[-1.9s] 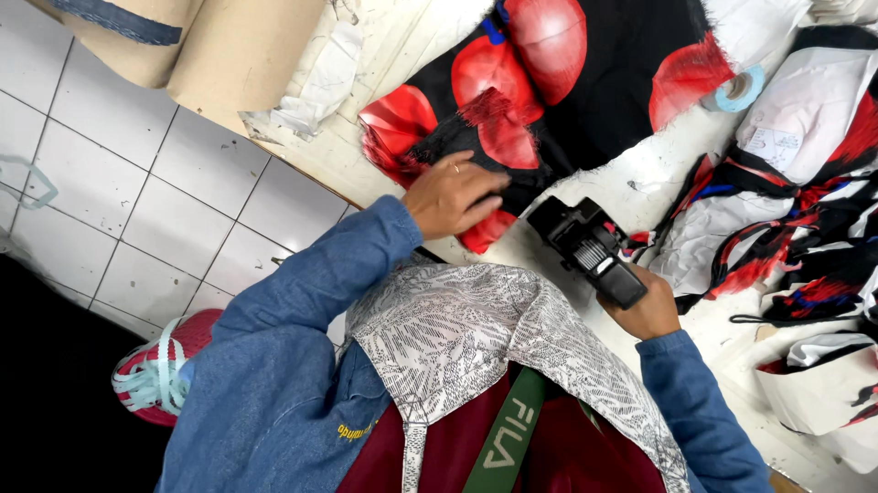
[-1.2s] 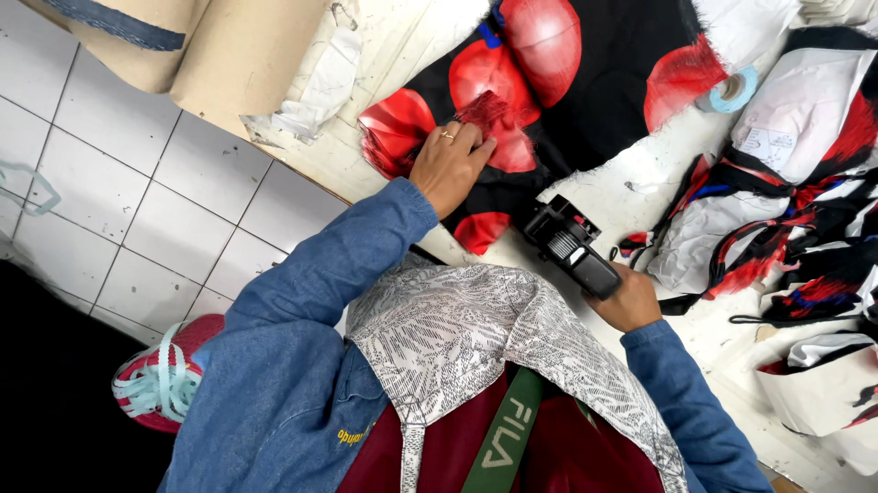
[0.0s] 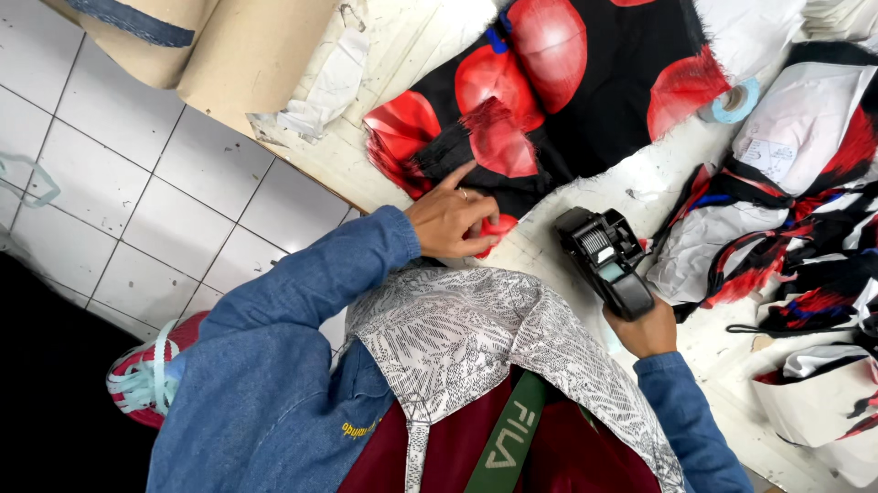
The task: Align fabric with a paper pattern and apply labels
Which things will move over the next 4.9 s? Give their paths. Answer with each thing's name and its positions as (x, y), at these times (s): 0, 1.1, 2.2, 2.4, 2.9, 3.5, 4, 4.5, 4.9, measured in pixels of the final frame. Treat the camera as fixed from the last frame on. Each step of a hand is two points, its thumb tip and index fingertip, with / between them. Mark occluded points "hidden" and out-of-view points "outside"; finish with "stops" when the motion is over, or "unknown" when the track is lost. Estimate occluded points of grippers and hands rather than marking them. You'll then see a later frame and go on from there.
left hand: (498, 228)/(493, 214) (494, 207)/(493, 189) (492, 163)/(496, 144) (495, 221)/(493, 205) (492, 227)/(489, 210) (496, 217)/(494, 199) (490, 211)/(493, 192) (493, 211)/(492, 191) (494, 233)/(494, 214)
right hand: (603, 303)/(620, 294) (591, 300)/(606, 289) (579, 296)/(596, 281) (594, 298)/(613, 292) (596, 299)/(617, 295) (595, 296)/(611, 286) (590, 300)/(607, 289) (593, 297)/(611, 287) (601, 298)/(617, 297)

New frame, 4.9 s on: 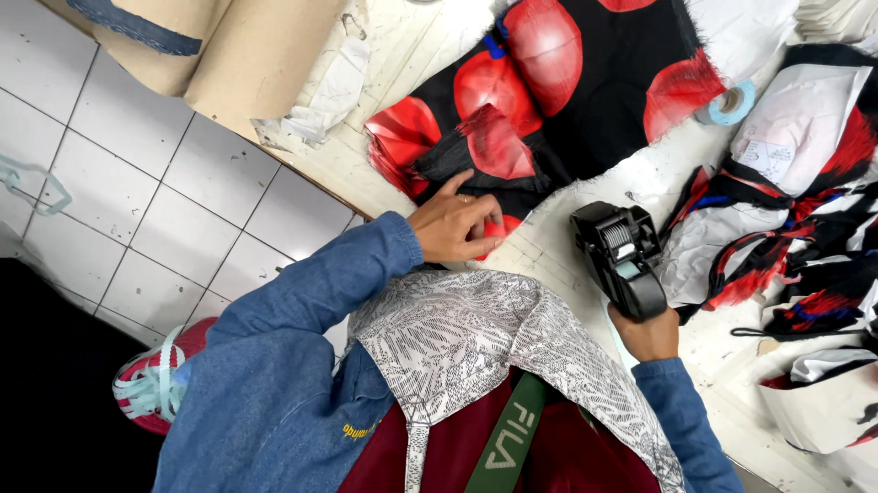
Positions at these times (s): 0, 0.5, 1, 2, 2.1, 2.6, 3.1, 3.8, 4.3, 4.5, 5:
left hand: (496, 233)/(496, 215) (493, 224)/(493, 207) (493, 221)/(491, 206) (494, 227)/(491, 210) (498, 216)/(495, 194) (499, 197)/(496, 180) (490, 176)/(493, 154) (491, 215)/(488, 200) (495, 223)/(492, 204) (486, 175)/(488, 153) (476, 170)/(479, 152)
right hand: (605, 298)/(621, 297) (596, 298)/(616, 295) (595, 300)/(615, 290) (595, 292)/(613, 286) (590, 291)/(605, 284) (581, 296)/(599, 285) (578, 293)/(595, 282) (585, 293)/(606, 289) (592, 292)/(611, 287) (574, 295)/(591, 283) (569, 295)/(588, 281)

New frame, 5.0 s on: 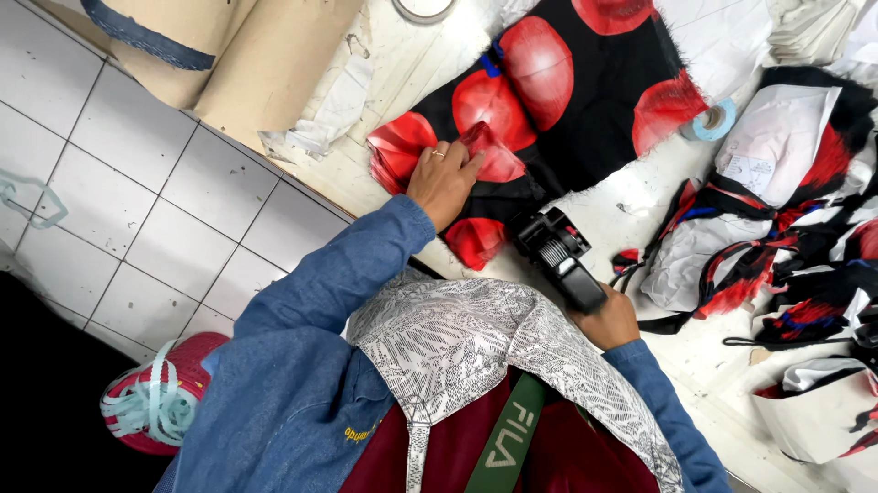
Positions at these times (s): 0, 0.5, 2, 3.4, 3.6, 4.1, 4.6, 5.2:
left hand: (479, 184)/(481, 167) (475, 178)/(481, 166) (486, 220)/(485, 203) (483, 219)/(482, 207) (489, 214)/(488, 198) (486, 210)/(482, 192) (481, 199)/(482, 176) (469, 188)/(472, 177)
right hand: (567, 307)/(585, 294) (572, 306)/(589, 292) (584, 301)/(604, 292) (579, 307)/(599, 296) (572, 306)/(591, 294) (571, 304)/(590, 293) (571, 306)/(590, 293) (563, 309)/(583, 297)

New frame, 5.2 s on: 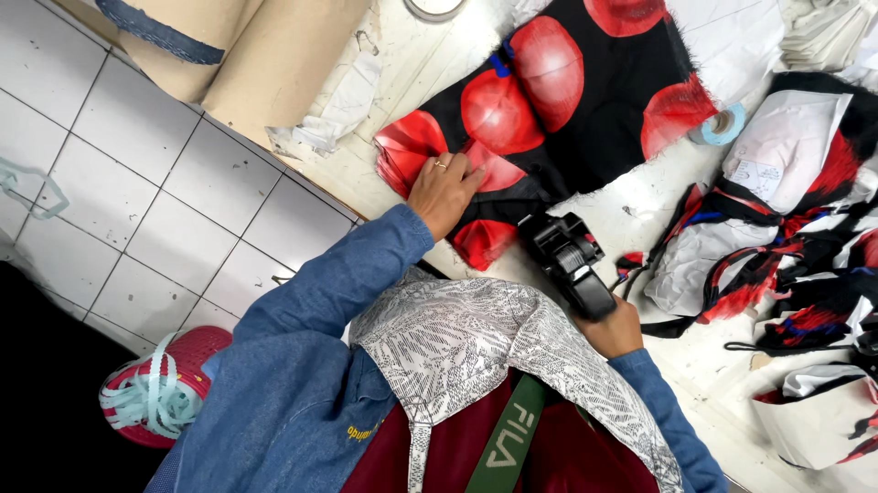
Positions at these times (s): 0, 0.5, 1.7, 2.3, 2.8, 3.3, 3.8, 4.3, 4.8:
left hand: (480, 188)/(483, 177) (476, 189)/(480, 180) (484, 206)/(479, 204) (487, 168)/(503, 127) (488, 168)/(487, 166) (494, 190)/(495, 175) (495, 229)/(488, 212) (485, 182)/(487, 181) (484, 172)/(485, 163)
right hand: (569, 312)/(589, 301) (574, 316)/(593, 303) (579, 332)/(606, 330) (585, 309)/(600, 305) (579, 329)/(602, 325) (579, 305)/(596, 301) (587, 316)/(604, 316) (572, 315)/(592, 315) (566, 314)/(587, 308)

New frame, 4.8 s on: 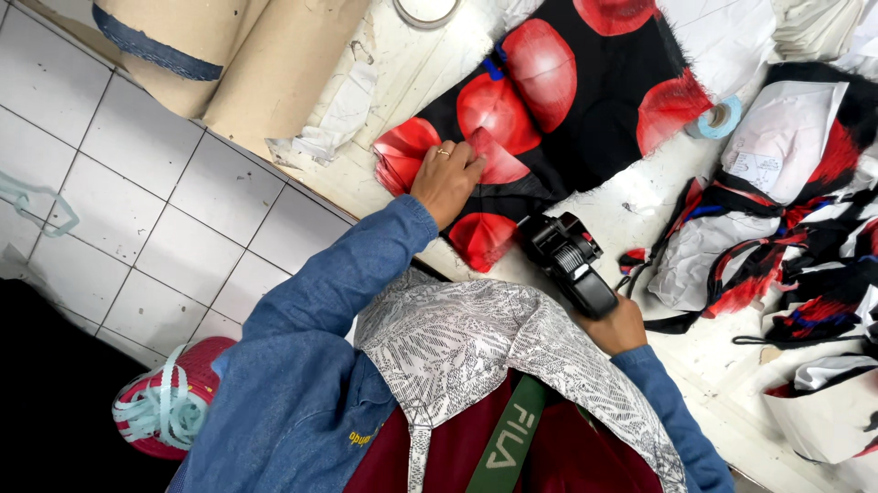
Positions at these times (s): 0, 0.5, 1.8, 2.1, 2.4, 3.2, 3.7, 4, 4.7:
black fabric stack with red circles: (539, 131) (541, 133) (622, 113) (622, 113) (622, 113) (533, 151) (526, 152) (519, 152) (510, 154)
white paper pattern: (716, 41) (716, 41) (716, 41) outside outside (629, 71) stops
left hand: (483, 175)/(483, 166) (485, 182)/(484, 172) (650, 94)/(734, 21) (635, 86)/(710, 54) (664, 77)/(742, 64) (472, 206)/(503, 177) (479, 168)/(492, 136) (483, 223)/(486, 214) (481, 174)/(485, 161)
right hand: (571, 313)/(592, 306) (569, 307)/(588, 302) (591, 324)/(608, 312) (585, 334)/(607, 304) (590, 343)/(604, 304) (581, 334)/(602, 325) (580, 333)/(600, 319) (579, 327)/(596, 319) (580, 315)/(596, 305)

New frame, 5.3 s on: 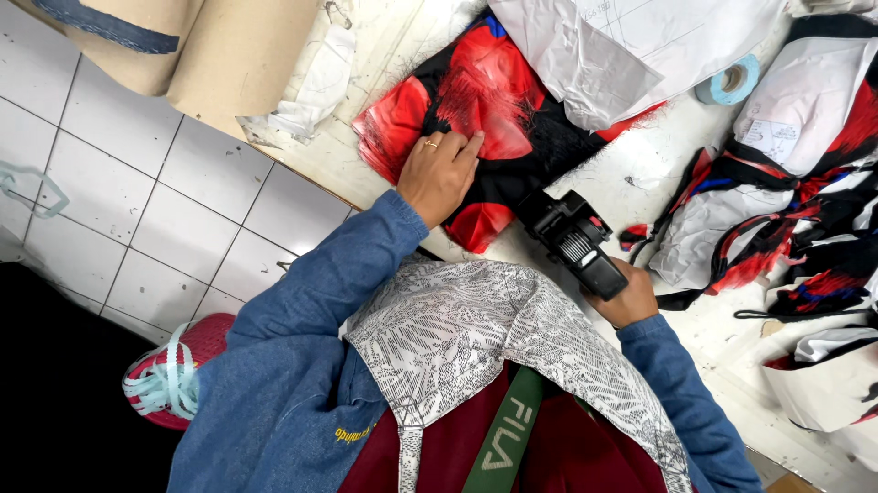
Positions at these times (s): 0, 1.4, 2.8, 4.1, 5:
left hand: (478, 160)/(484, 137) (475, 171)/(482, 160) (481, 150)/(484, 134) (486, 166)/(487, 146) (495, 195)/(488, 173)

